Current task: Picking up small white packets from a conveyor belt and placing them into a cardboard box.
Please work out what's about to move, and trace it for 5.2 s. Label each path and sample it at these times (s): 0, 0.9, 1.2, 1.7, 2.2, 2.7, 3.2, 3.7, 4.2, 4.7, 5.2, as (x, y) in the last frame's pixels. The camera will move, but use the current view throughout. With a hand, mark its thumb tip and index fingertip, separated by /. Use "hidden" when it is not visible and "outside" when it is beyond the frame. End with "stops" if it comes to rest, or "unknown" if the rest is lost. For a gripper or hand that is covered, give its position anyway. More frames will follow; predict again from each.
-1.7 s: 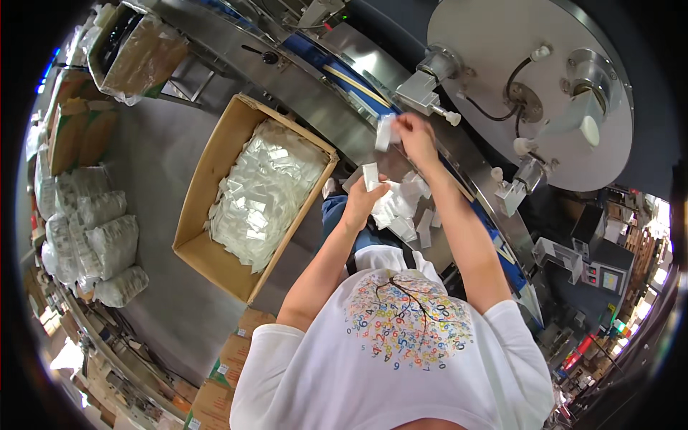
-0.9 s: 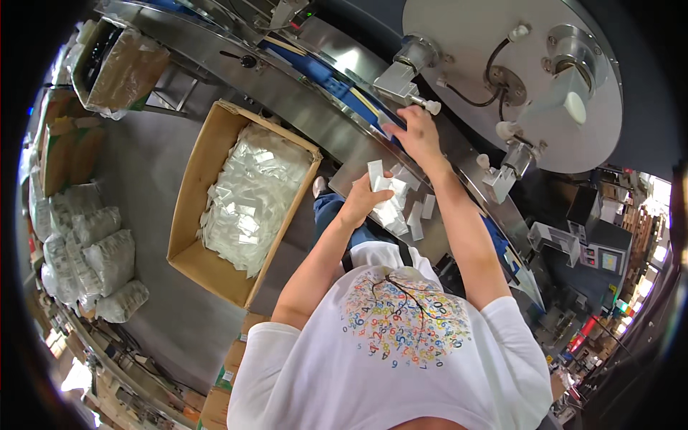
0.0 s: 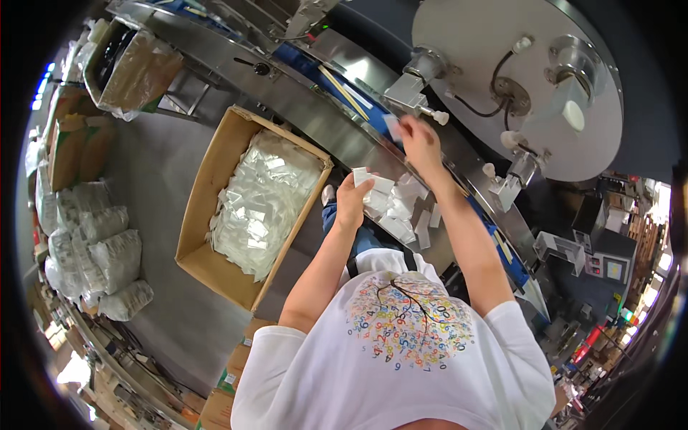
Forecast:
small stack of white packets: (362, 177) (359, 164) (357, 173) (358, 177) hidden hidden hidden hidden hidden hidden hidden
small white packet: hidden hidden (392, 123) (369, 105) hidden hidden hidden hidden hidden hidden hidden
small white packet: hidden hidden hidden hidden (378, 113) (422, 134) hidden hidden hidden hidden hidden
handful of white packets: hidden hidden hidden hidden hidden hidden (265, 206) (390, 196) hidden hidden hidden
left hand: (372, 181)/(370, 169) (368, 166)/(365, 156) (357, 164)/(358, 156) (352, 171)/(359, 161) (296, 216)/(279, 204) (300, 222)/(290, 215) (261, 211)/(262, 209) (384, 203)/(377, 196) (392, 198)/(386, 183) (405, 199)/(401, 187) (439, 220)/(434, 209)
right hand: (394, 134)/(400, 134) (383, 180)/(387, 169) (400, 130)/(402, 128) (378, 119)/(388, 109) (372, 119)/(379, 113) (417, 139)/(419, 128) (284, 187)/(281, 166) (398, 204)/(405, 192) (463, 215)/(472, 215) (449, 212)/(451, 209) (442, 221)/(448, 214)

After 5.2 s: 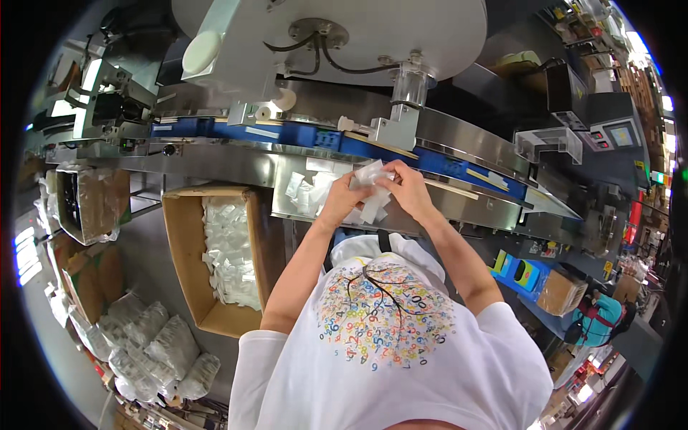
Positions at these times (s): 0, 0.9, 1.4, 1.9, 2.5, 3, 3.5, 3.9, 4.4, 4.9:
small white packet: (370, 172) (381, 181) (346, 156) hidden hidden hidden hidden hidden hidden hidden
small white packet: hidden hidden hidden (321, 149) (301, 135) hidden hidden hidden hidden hidden
small white packet: hidden hidden hidden hidden hidden (297, 123) (264, 125) hidden hidden hidden
handful of white packets: hidden hidden hidden hidden hidden hidden hidden hidden (228, 258) (249, 221)
left hand: (373, 188)/(368, 178) (384, 195)/(378, 186) (345, 182)/(337, 176) (289, 174)/(286, 171) (288, 184)/(290, 179) (272, 189)/(274, 185) (262, 227)/(247, 224) (270, 226)/(262, 224) (234, 252)/(230, 248) (238, 228)/(237, 220)
right hand: (381, 186)/(385, 175) (395, 178)/(395, 163) (355, 157)/(361, 156) (329, 159)/(336, 154) (298, 153)/(303, 138) (303, 130)/(309, 129) (286, 128)/(289, 119) (304, 172)/(305, 169) (314, 194)/(304, 182) (336, 141)/(343, 137)

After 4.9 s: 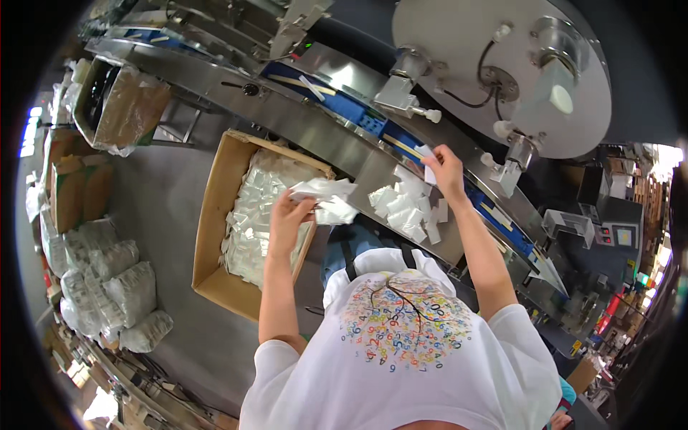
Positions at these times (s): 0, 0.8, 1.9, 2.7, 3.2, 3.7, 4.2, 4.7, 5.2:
handful of white packets: (325, 199) (409, 198) (401, 192) hidden hidden hidden hidden hidden hidden
small white packet: (428, 161) (514, 226) hidden hidden hidden hidden hidden hidden hidden
small white packet: hidden hidden hidden (407, 186) (398, 185) (386, 189) (379, 191) (375, 165) (434, 155)
left hand: (311, 201)/(310, 192) (405, 198)/(401, 191) (404, 198)/(404, 191) (406, 200)/(400, 201) (398, 196)/(395, 197) (386, 196)/(383, 203) (382, 198)/(377, 203) (336, 186)/(332, 185) (319, 209)/(309, 205)
right hand: (426, 161)/(433, 160) (512, 230)/(516, 228) (460, 195)/(462, 193) (415, 190)/(424, 183) (398, 189)/(403, 186) (396, 192)/(397, 180) (392, 185)/(394, 176) (380, 170)/(385, 165) (441, 155)/(448, 151)

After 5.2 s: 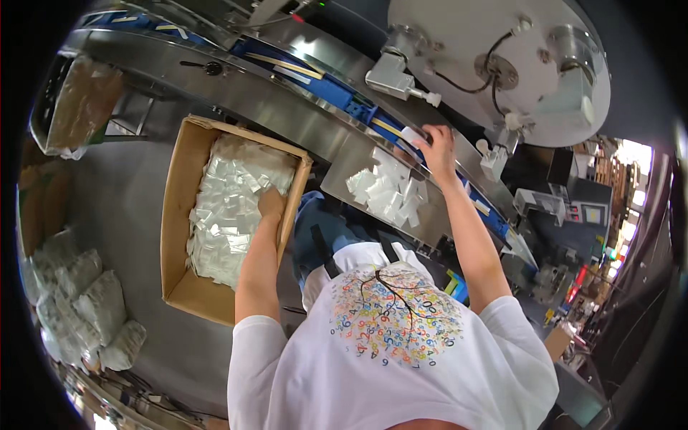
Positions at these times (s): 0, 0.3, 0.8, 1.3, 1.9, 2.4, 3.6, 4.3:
handful of white packets: hidden hidden (299, 186) (371, 177) hidden hidden hidden hidden
left hand: (287, 196)/(275, 193) (273, 196)/(264, 194) (289, 190)/(285, 187) (376, 189)/(368, 188) (407, 197)/(400, 190) (399, 185)/(397, 169) (260, 257)/(253, 260) (204, 254)/(199, 246)
right hand: (421, 137)/(427, 133) (378, 192)/(382, 183) (409, 152)/(420, 139) (434, 162)/(432, 164) (435, 176)/(436, 170) (426, 170)/(429, 166) (400, 180)/(400, 172) (405, 200)/(402, 191)

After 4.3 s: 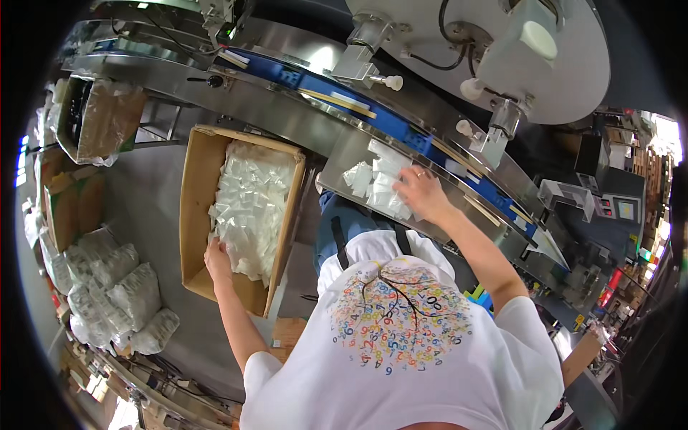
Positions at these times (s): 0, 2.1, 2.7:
left hand: (220, 244)/(217, 237) (371, 167)/(367, 155) (386, 162)/(385, 158)
right hand: (409, 193)/(406, 183) (405, 168)/(414, 165) (408, 167)/(409, 159)

